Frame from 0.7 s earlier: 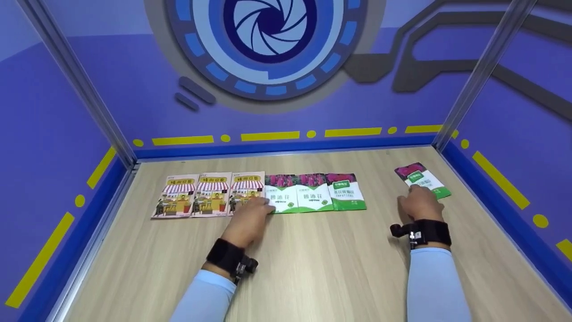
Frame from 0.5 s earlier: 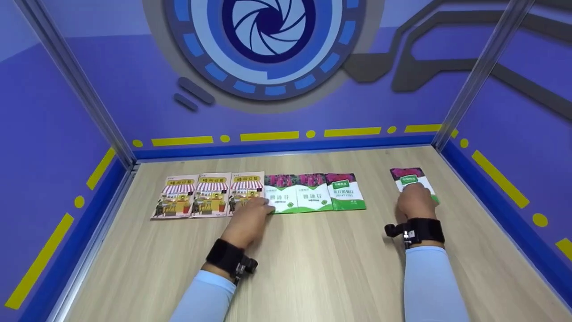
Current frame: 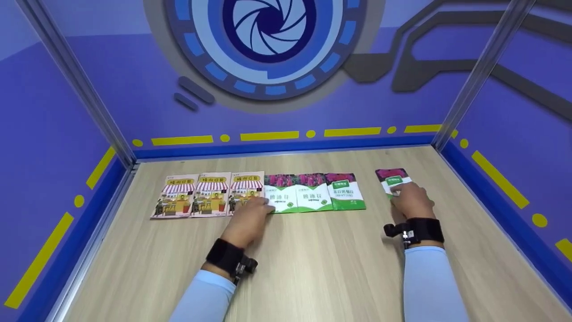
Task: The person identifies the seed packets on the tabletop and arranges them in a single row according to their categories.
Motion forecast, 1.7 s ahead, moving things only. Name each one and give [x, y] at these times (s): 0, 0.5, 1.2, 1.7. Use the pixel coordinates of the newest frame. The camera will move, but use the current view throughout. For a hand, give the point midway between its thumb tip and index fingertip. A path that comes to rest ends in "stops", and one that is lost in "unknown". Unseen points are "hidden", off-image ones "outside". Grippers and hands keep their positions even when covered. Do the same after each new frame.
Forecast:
green and magenta seed packet: [397, 187] [381, 189] [373, 189] [373, 189]
right hand: [394, 199] [379, 199] [372, 199] [372, 199]

